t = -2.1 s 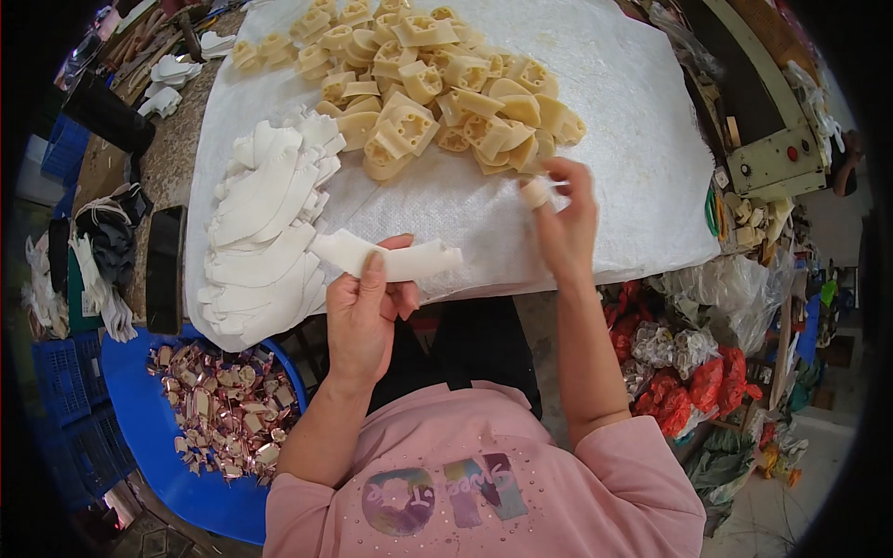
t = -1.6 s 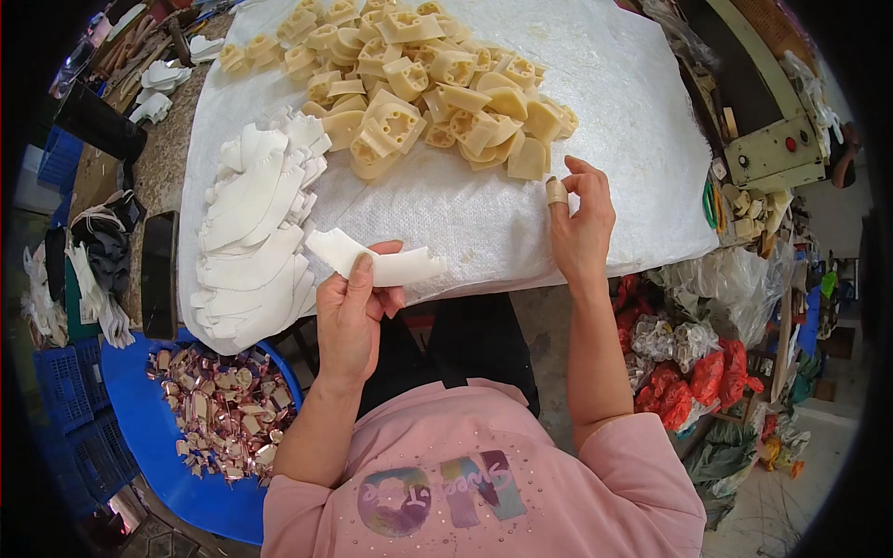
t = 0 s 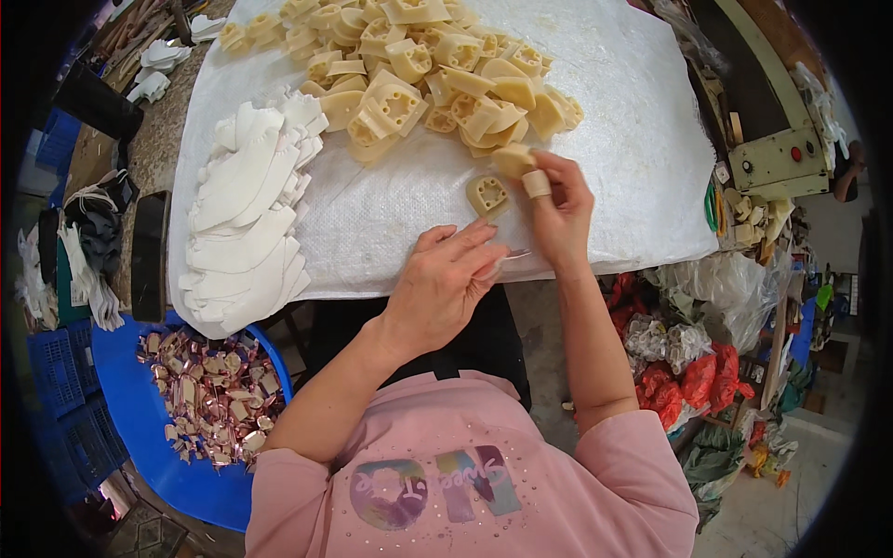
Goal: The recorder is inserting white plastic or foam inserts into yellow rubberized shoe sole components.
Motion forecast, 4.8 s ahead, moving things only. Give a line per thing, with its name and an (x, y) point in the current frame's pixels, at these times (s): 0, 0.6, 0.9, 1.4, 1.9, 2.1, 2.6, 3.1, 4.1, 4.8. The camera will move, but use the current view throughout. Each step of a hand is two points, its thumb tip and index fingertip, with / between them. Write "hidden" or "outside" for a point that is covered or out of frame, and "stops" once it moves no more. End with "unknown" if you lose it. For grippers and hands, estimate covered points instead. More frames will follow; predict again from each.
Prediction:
white-backed metallic pink strip: (508, 257) (352, 259) (348, 263) (360, 272) (376, 279) (396, 277) (408, 292) (415, 289) (429, 283) (430, 322)
yellow plastic heel block: (512, 160) (399, 286) (399, 291) (400, 277) (396, 275) (406, 267) (419, 288) (417, 289) (413, 293) (416, 317)
left hand: (494, 265)/(502, 248) (347, 271)/(387, 244) (343, 277)/(388, 248) (356, 288)/(383, 256) (368, 284)/(376, 266) (387, 289)/(389, 266) (406, 301)/(401, 272) (427, 302)/(409, 306) (398, 311)/(397, 304) (416, 325)/(402, 332)
right hand: (525, 179)/(521, 156) (417, 279)/(414, 266) (420, 284)/(409, 277) (415, 275)/(411, 263) (431, 297)/(412, 286) (430, 295)/(413, 286) (435, 307)/(426, 293) (433, 317)/(422, 306) (458, 289)/(431, 275) (420, 318)/(407, 278)

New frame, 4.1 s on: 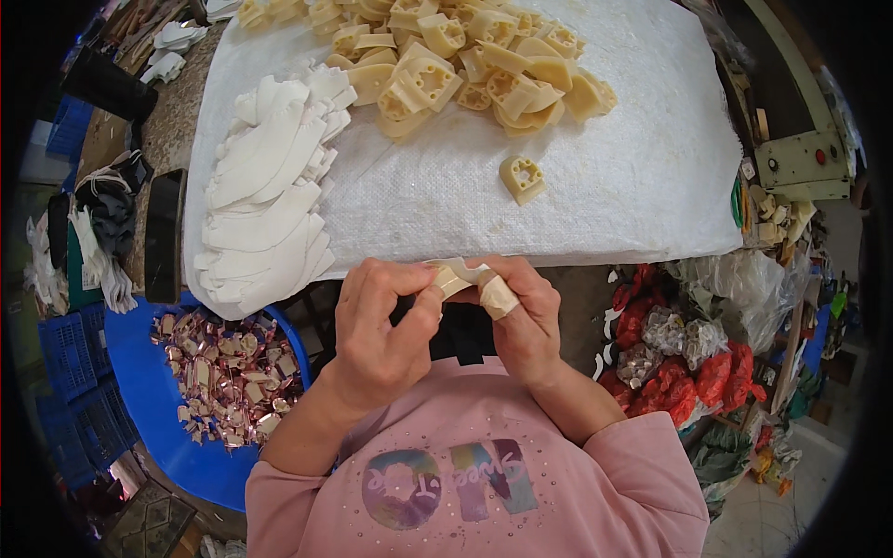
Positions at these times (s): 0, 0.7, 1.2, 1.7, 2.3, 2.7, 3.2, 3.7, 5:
white-backed metallic pink strip: (465, 271) (464, 312) (438, 287) (458, 289) (447, 301) (424, 265) (460, 316) (468, 312) (436, 257)
yellow plastic heel block: (448, 280) (449, 306) (430, 266) (454, 267) (466, 267) (439, 280) (456, 293) (457, 294) (436, 264)
left hand: (430, 299)/(432, 292) (448, 314)/(434, 322) (426, 273)/(414, 254) (449, 273)/(441, 262) (452, 316)/(446, 269) (431, 284)/(441, 225) (433, 269)/(446, 214) (425, 286)/(444, 211) (469, 321)/(407, 202)
right hand: (496, 278)/(467, 263) (454, 307)/(440, 264) (465, 261)/(444, 236) (454, 272)/(460, 254) (467, 287)/(465, 236) (444, 304)/(448, 259) (448, 243)/(431, 255) (443, 253)/(439, 264) (436, 274)/(441, 238)

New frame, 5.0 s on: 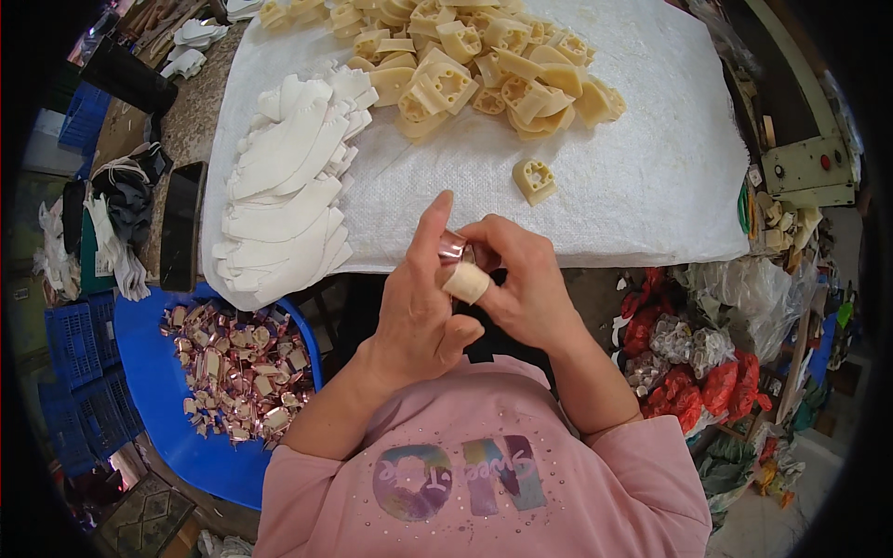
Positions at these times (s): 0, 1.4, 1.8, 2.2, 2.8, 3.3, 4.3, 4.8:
white-backed metallic pink strip: (452, 250) (465, 247) (456, 245) (440, 245) (218, 315) hidden hidden hidden
yellow plastic heel block: (452, 257) (458, 261) (448, 253) (439, 250) (220, 320) hidden hidden hidden
white-backed metallic pink strip: hidden hidden hidden (282, 147) (282, 147) (290, 148) (299, 203) (348, 248)
left hand: (483, 310)/(426, 197) (486, 268)/(447, 241) (474, 255)/(432, 231) (457, 272)/(440, 250) (221, 329)/(204, 319) (276, 272)/(261, 245) (302, 257)/(306, 236) (306, 207)/(312, 170)
right hand: (451, 267)/(457, 233) (496, 231)/(460, 225) (480, 234)/(455, 212) (456, 261)/(449, 237) (382, 197)/(367, 167) (364, 113)/(341, 84) (355, 187)/(347, 169) (400, 252)/(381, 238)

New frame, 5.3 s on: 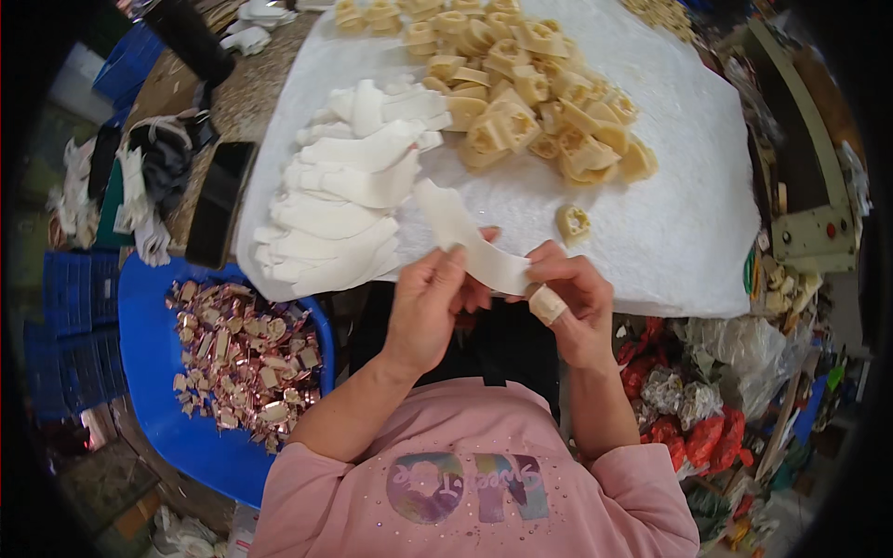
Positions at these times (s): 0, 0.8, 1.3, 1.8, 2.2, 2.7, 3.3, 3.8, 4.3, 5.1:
yellow plastic heel block: (572, 223) (558, 233) (506, 292) (501, 291) (493, 268) (498, 265) (501, 294) (469, 262) (508, 305) (495, 293)
white-backed metallic pink strip: (470, 243) (452, 249) (450, 255) (451, 272) (463, 265) (482, 274) (488, 293) (495, 242) (522, 285) (508, 304)
left hand: (452, 251)/(485, 239) (431, 244)/(463, 234) (454, 265)/(494, 245) (457, 277)/(492, 257) (444, 271)/(456, 257) (476, 289)/(481, 265) (501, 294)/(488, 292) (460, 287)/(468, 280) (487, 320)/(494, 316) (487, 306)/(476, 308)
right hand: (535, 301)/(534, 276) (569, 256)/(562, 225) (510, 287)/(526, 276) (509, 286)/(522, 273) (513, 291)/(510, 273) (511, 291)/(503, 279) (509, 317)/(499, 305) (508, 300)/(521, 274) (554, 296)/(526, 282) (523, 293)/(507, 277)

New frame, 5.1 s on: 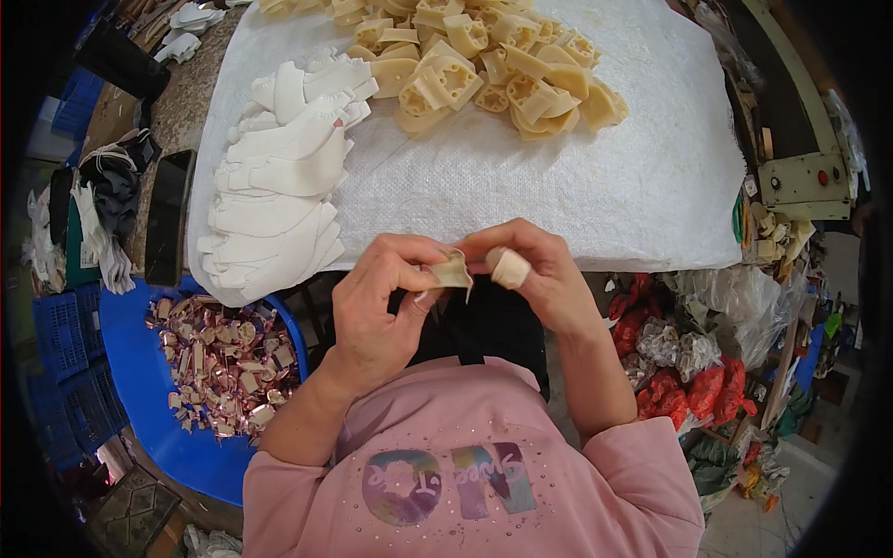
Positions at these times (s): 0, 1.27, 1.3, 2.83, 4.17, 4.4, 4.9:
yellow plastic heel block: (448, 269) (460, 265) (462, 264) (464, 306) (450, 256) (452, 273) (460, 275)
white-backed metallic pink strip: (466, 279) (467, 294) (468, 295) (467, 319) (455, 244) (440, 293) (457, 297)
left hand: (445, 284)/(430, 287) (456, 271)/(444, 261) (459, 273)/(447, 263) (440, 289)/(449, 216) (477, 302)/(431, 209) (455, 290)/(440, 238) (474, 284)/(454, 246)
right hand: (482, 265)/(464, 248) (467, 263)/(472, 251) (466, 262)/(473, 253) (448, 270)/(436, 277) (457, 266)/(460, 243) (473, 232)/(462, 241) (480, 238)/(464, 246)

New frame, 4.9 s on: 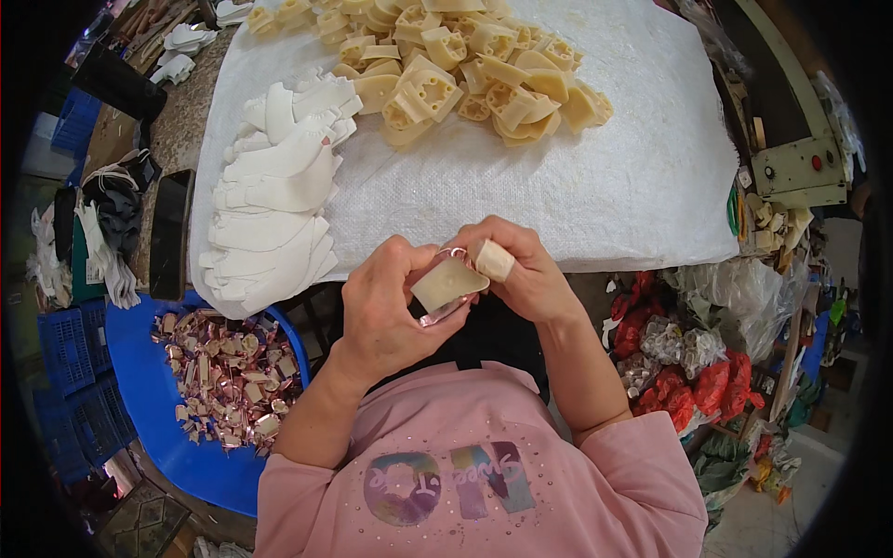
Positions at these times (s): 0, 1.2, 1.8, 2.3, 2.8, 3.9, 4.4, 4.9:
yellow plastic heel block: (448, 283) (426, 276) (399, 264) (192, 345) hidden hidden hidden hidden
white-backed metallic pink strip: (446, 304) (426, 256) (402, 256) (190, 337) hidden hidden hidden hidden
white-backed metallic pink strip: hidden (269, 196) (269, 196) (269, 196) (287, 196) (387, 227) (388, 233) (378, 236)
yellow plastic heel block: hidden hidden hidden (523, 109) (523, 109) (523, 109) (513, 133) (558, 140)
left hand: (463, 291)/(439, 256) (447, 271)/(407, 254) (407, 292)/(388, 263) (201, 351)/(186, 347) (230, 289)/(211, 260) (382, 220)/(422, 209) (374, 221)/(415, 216) (372, 232)/(398, 214)
right hand: (466, 246)/(452, 255) (439, 262)/(422, 238) (406, 283)/(404, 251) (358, 200)/(325, 161) (359, 198)/(337, 183) (497, 196)/(488, 171) (505, 166)/(491, 134) (549, 168)/(559, 127)

